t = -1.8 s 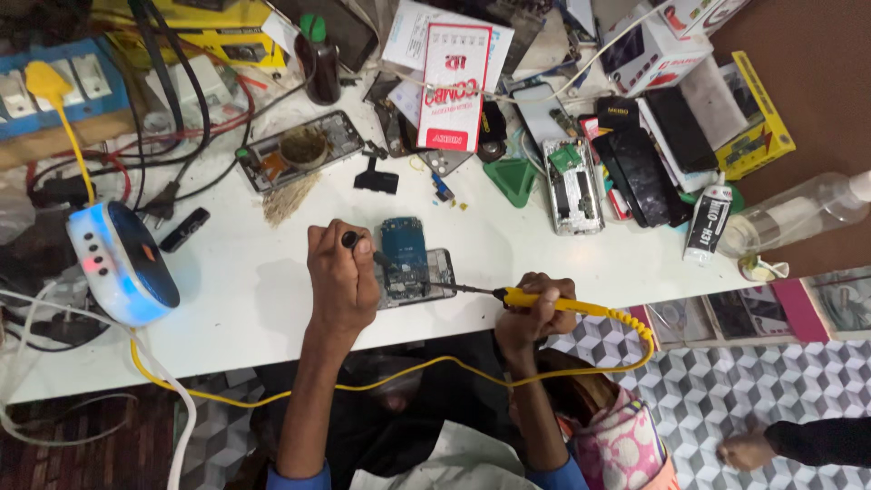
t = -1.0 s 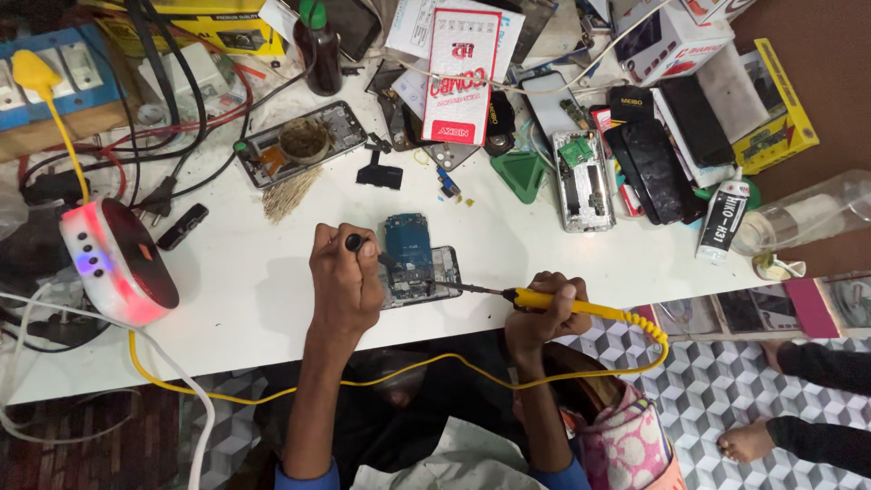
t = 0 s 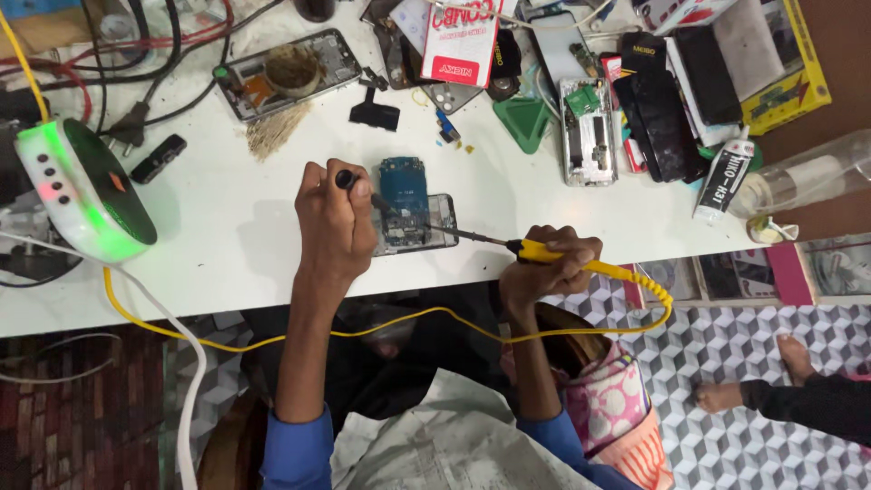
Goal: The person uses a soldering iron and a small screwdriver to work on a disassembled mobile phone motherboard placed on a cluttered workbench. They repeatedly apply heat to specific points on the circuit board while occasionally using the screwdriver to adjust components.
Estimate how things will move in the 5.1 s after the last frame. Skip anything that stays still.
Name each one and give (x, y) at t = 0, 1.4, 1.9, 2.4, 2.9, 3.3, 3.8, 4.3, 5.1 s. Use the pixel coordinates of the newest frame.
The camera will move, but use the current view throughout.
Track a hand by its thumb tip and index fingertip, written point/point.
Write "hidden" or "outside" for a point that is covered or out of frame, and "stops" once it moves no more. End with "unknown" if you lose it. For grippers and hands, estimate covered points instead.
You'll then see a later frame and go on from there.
yellow soldering iron: (542, 253) (533, 261) (540, 267) (527, 265) (523, 263) (509, 242) (578, 215) (551, 210) (538, 164)
small black and green screwdriver: (359, 189) (356, 197) (357, 198) (364, 201) (361, 203) (361, 201) (346, 210) (375, 215) (378, 225)
left hand: (362, 182)/(365, 191) (360, 183)/(364, 194) (362, 185)/(363, 196) (368, 189)/(369, 200) (367, 191)/(370, 199) (365, 189)/(368, 200) (348, 203)/(356, 205) (383, 215)/(384, 222) (389, 213)/(385, 227)
right hand: (588, 252)/(559, 251) (562, 259)/(548, 256) (574, 262)/(560, 260) (560, 258)/(550, 260) (555, 252)/(544, 251) (518, 235)/(510, 233) (615, 204)/(589, 206) (588, 199)/(568, 202) (578, 138)/(552, 147)

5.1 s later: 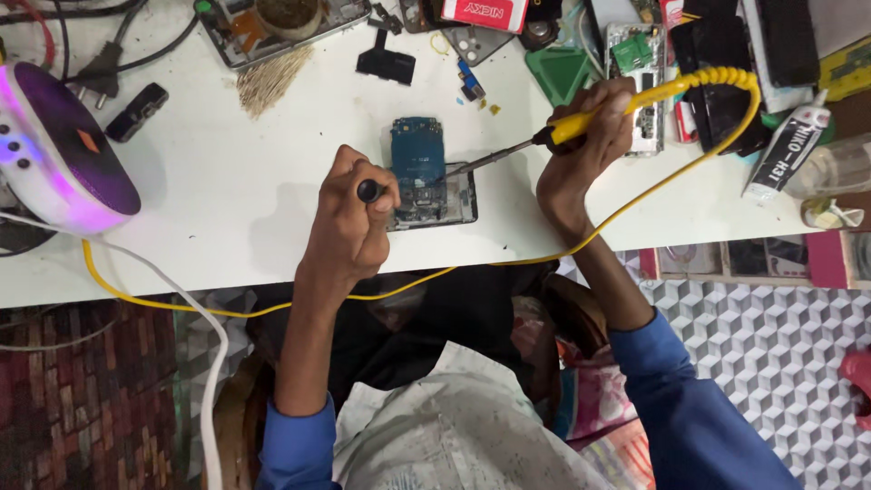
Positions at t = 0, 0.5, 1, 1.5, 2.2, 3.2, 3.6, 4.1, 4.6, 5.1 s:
yellow soldering iron: (572, 127) (553, 125) (554, 117) (541, 114) (457, 56) (550, 157) (584, 187) (574, 192) (569, 188) (565, 184)
small black and green screwdriver: (376, 195) (369, 192) (370, 196) (376, 200) (370, 211) (368, 219) (270, 187) (315, 174) (214, 134) (214, 134)
portable speaker with colored LED lights: (60, 147) (60, 147) (60, 147) (60, 147) (60, 147) (60, 147) (60, 147) (60, 147) (60, 147) (21, 125)
left hand: (389, 183)/(385, 195) (386, 187)/(388, 182) (384, 183)/(383, 192) (388, 183)/(382, 192) (389, 189)/(383, 193) (391, 196)/(386, 196) (292, 224)/(328, 183) (276, 217)/(315, 168) (111, 157)/outside (100, 164)/(32, 158)
right hand: (627, 98)/(591, 106) (604, 91)/(579, 98) (600, 81)/(571, 89) (579, 74)/(554, 93) (448, 35)/(455, 35) (581, 137)/(559, 143) (622, 182)/(591, 182) (610, 182)/(580, 185) (601, 179)/(575, 186) (595, 172)/(570, 180)

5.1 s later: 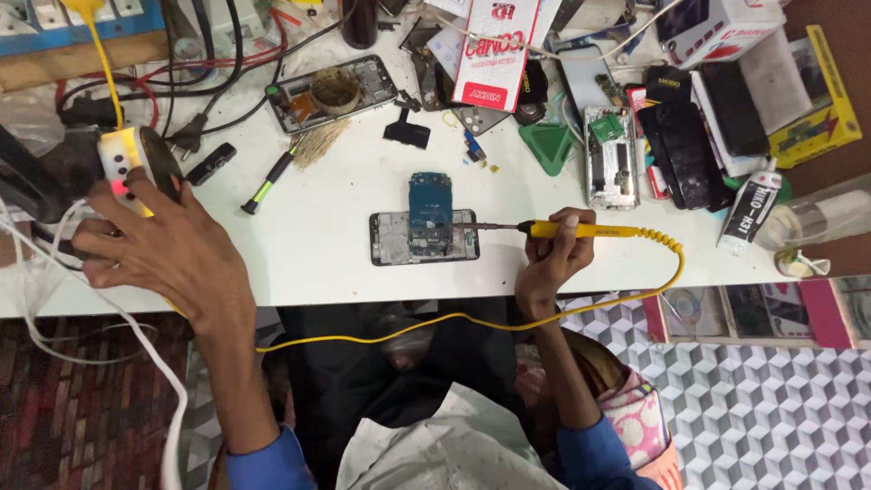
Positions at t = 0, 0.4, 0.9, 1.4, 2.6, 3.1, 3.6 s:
portable speaker with colored LED lights: (140, 173) (157, 179) (161, 183) (155, 175) stops
left hand: (189, 203)/(145, 194) (198, 210)/(135, 195) (201, 206)/(126, 209) (194, 212)/(138, 192) (196, 211)/(142, 213) (200, 191)/(120, 202) (195, 205)/(144, 203)
right hand: (574, 218)/(556, 226) (575, 220)/(559, 227) (574, 222)/(556, 230) (585, 231)/(566, 236) stops

